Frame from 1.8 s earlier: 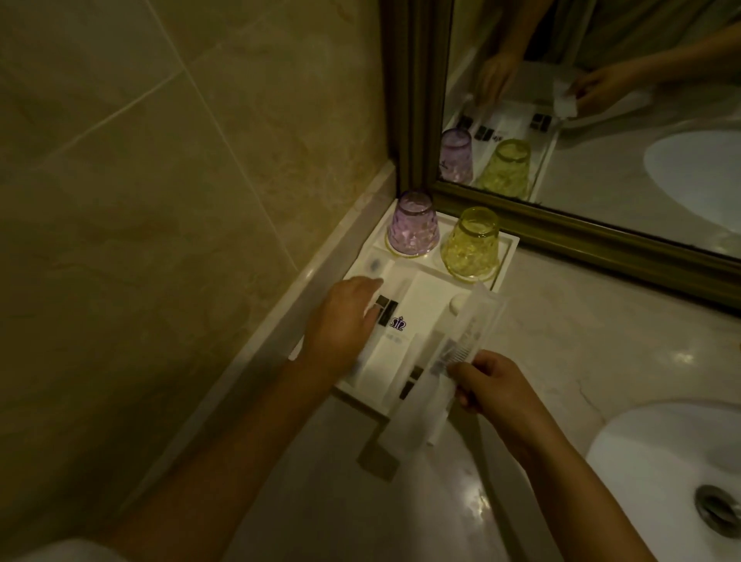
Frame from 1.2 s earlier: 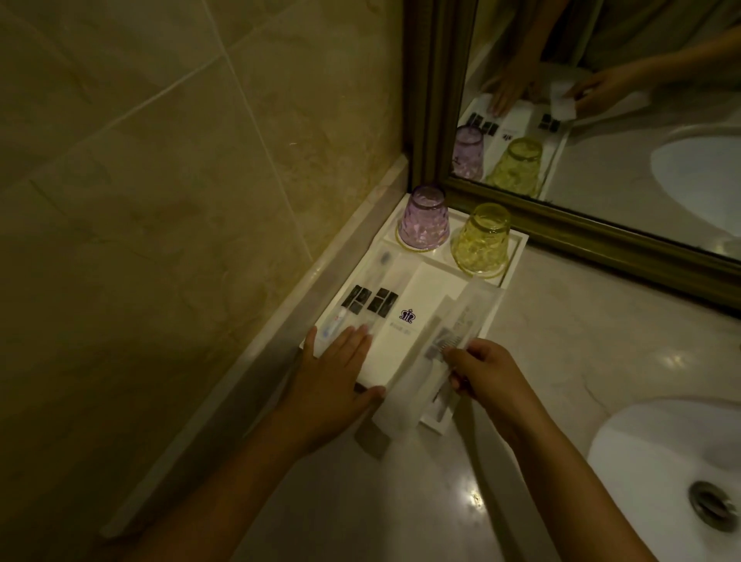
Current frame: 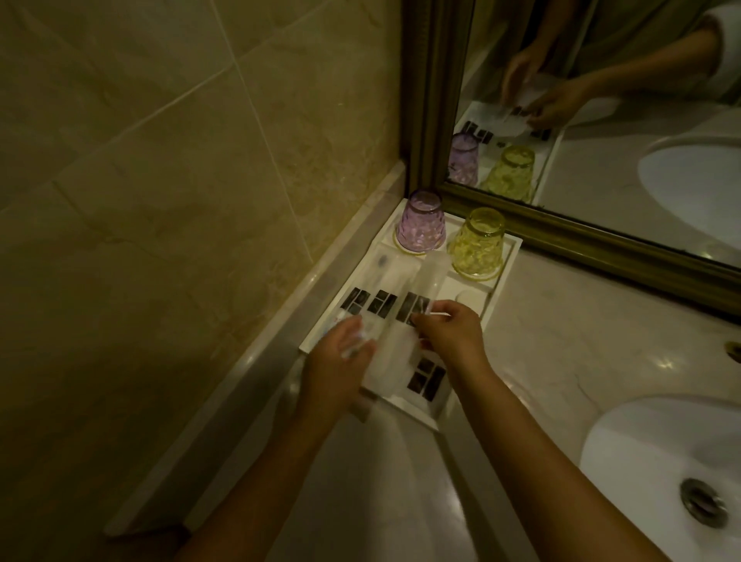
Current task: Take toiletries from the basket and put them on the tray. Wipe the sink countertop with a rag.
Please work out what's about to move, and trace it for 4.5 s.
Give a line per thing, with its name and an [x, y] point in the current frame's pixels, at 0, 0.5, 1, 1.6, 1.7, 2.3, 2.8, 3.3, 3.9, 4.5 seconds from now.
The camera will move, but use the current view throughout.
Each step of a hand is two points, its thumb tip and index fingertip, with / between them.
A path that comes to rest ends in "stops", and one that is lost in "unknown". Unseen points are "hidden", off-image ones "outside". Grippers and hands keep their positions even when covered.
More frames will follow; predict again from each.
left hand: [374, 340]/[364, 313] [386, 393]/[382, 346] [385, 406]/[380, 350] [425, 417]/[422, 358] [452, 464]/[448, 398] outside unknown
right hand: [413, 314]/[417, 310] [412, 320]/[433, 284] [393, 334]/[398, 297] [462, 416]/[477, 374] [497, 474]/[518, 432] outside unknown

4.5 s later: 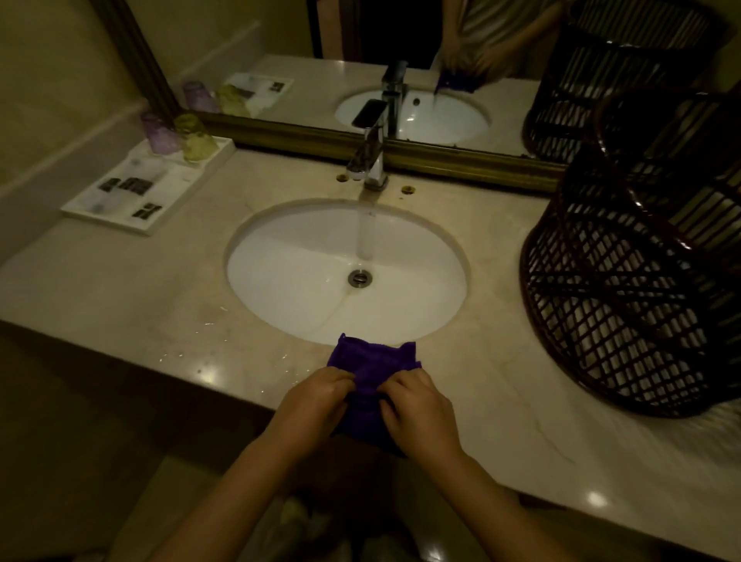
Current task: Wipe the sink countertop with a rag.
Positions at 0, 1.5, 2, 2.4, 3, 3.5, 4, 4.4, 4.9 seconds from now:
purple rag: [370, 386] [320, 376] [287, 418] [307, 380] [248, 338] [223, 391] [284, 350] [238, 308] [236, 305]
left hand: [349, 395]/[359, 378] [150, 299]/[155, 273] [147, 298]/[155, 275] [110, 298]/[119, 274] [107, 299]/[112, 269] [105, 299]/[111, 270] [104, 299]/[110, 269] [98, 284]/[100, 249] [160, 292]/[180, 264]
right hand: [382, 400]/[381, 392] [221, 349]/[259, 315] [205, 430]/[200, 396] [236, 336]/[271, 315] [144, 316]/[167, 290] [114, 391]/[125, 362] [197, 306]/[225, 290] [149, 277]/[168, 251] [168, 299]/[185, 268]

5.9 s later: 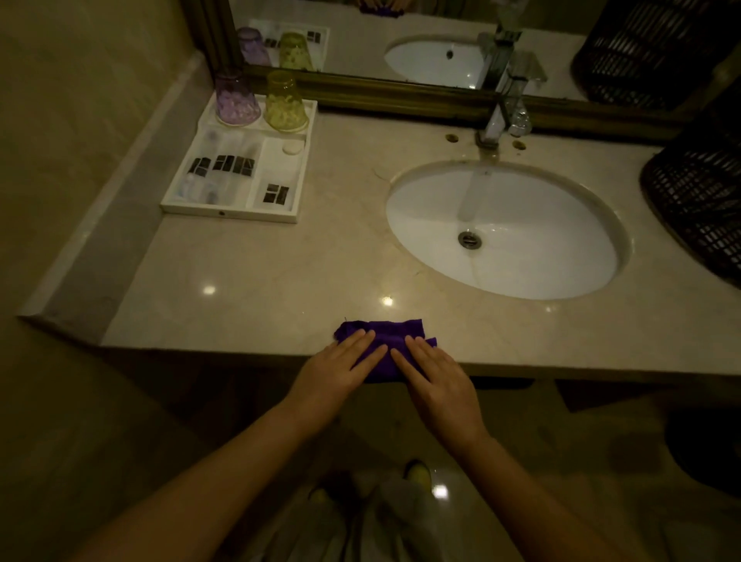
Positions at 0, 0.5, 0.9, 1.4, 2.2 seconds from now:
purple rag: [384, 349] [436, 416] [628, 455] outside outside
left hand: [338, 404]/[376, 357] [416, 427]/[437, 393] [602, 452]/[611, 437] outside outside
right hand: [414, 392]/[398, 353] [462, 429]/[459, 403] [665, 453]/[651, 421] outside outside

